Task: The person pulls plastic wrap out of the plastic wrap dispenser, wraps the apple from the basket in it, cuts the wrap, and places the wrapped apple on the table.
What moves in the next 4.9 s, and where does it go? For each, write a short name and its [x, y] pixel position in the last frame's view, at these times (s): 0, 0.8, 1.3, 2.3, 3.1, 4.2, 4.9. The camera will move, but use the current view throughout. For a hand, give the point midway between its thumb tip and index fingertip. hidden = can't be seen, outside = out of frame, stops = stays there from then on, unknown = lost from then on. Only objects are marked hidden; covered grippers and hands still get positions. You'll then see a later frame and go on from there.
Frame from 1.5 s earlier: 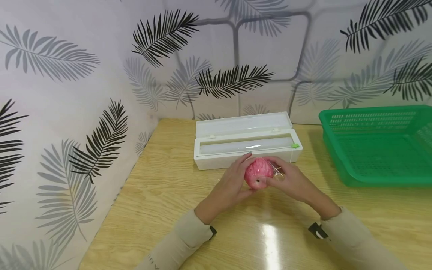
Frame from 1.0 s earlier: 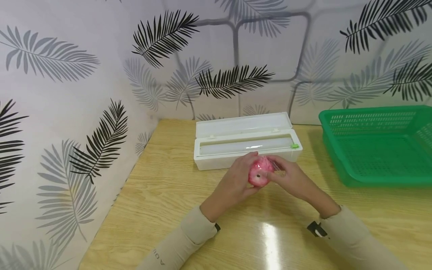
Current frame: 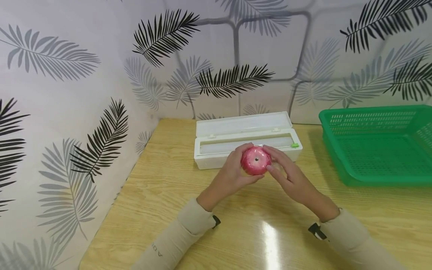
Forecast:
red apple: [256, 160] [254, 156] [252, 157] [253, 155] [257, 148] [256, 150] [254, 152]
clear plastic wrap sheet: [256, 160] [254, 155] [253, 156] [256, 156] [260, 148] [258, 150] [256, 152]
left hand: [256, 160] [252, 154] [251, 152] [248, 146] [251, 154] stops
right hand: [262, 156] [258, 158] [255, 158] [254, 155] [255, 146] [255, 145] [258, 140]

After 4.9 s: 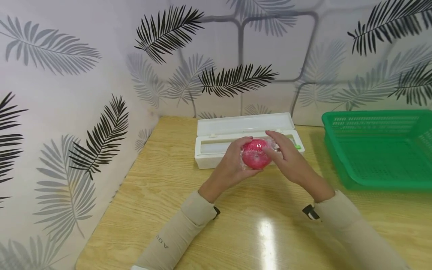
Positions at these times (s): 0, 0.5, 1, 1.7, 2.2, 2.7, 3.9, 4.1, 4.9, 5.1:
left hand: [254, 154] [253, 154] [253, 153] [251, 150] [249, 148] [253, 154] [248, 151] [249, 150] [248, 147] [251, 152]
right hand: [261, 141] [260, 150] [260, 154] [253, 154] [253, 154] [255, 151] [259, 150] [259, 150] [257, 148] [259, 146]

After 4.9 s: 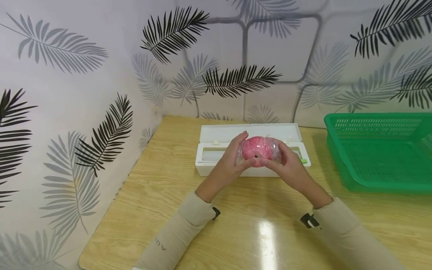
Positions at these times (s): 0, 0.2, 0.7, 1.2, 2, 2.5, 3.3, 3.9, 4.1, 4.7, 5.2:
left hand: [251, 147] [254, 152] [255, 152] [253, 150] [253, 148] [254, 146] [259, 155] [256, 155] [256, 155] [254, 154] [254, 150]
right hand: [260, 148] [262, 146] [264, 144] [270, 142] [263, 151] [264, 152] [264, 148] [266, 146] [267, 143] [263, 150] [262, 151]

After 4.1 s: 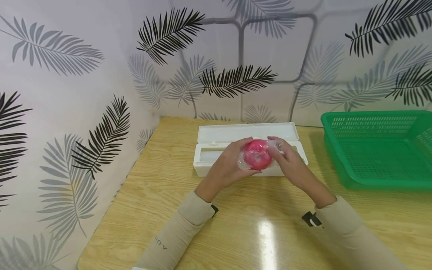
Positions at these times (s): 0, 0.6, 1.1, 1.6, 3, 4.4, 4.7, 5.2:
red apple: [257, 154] [255, 153] [256, 151] [258, 147] [262, 179] [263, 182] stops
clear plastic wrap sheet: [259, 154] [257, 154] [257, 152] [259, 149] [265, 179] [264, 182] [266, 182] [269, 184]
left hand: [253, 154] [251, 153] [251, 149] [252, 149] [255, 176] [255, 181] [255, 183] [255, 177]
right hand: [264, 143] [260, 150] [259, 151] [261, 146] [264, 176] [259, 180] [258, 180] [263, 173]

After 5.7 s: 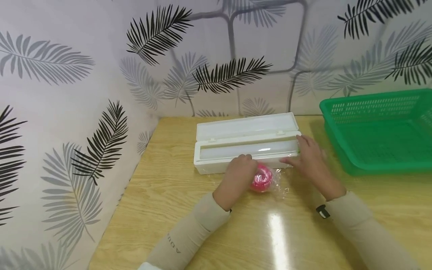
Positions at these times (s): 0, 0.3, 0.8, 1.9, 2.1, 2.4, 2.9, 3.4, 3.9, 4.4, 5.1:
left hand: [253, 169] [255, 169] [271, 163] [295, 152] [293, 149] [292, 146] [290, 149] [286, 152] [276, 153] [272, 153] [267, 155]
right hand: [283, 146] [288, 147] [290, 148] [294, 156] [293, 156] [290, 157] [289, 153] stops

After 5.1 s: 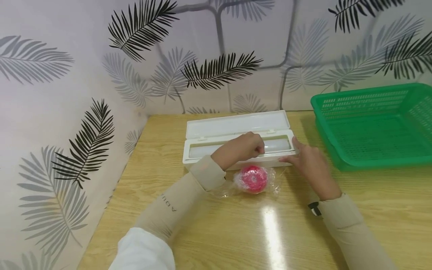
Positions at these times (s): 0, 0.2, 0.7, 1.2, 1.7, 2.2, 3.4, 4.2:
left hand: [258, 153] [254, 153] [244, 154] [239, 154] [230, 155] [219, 156] [202, 159] [196, 159]

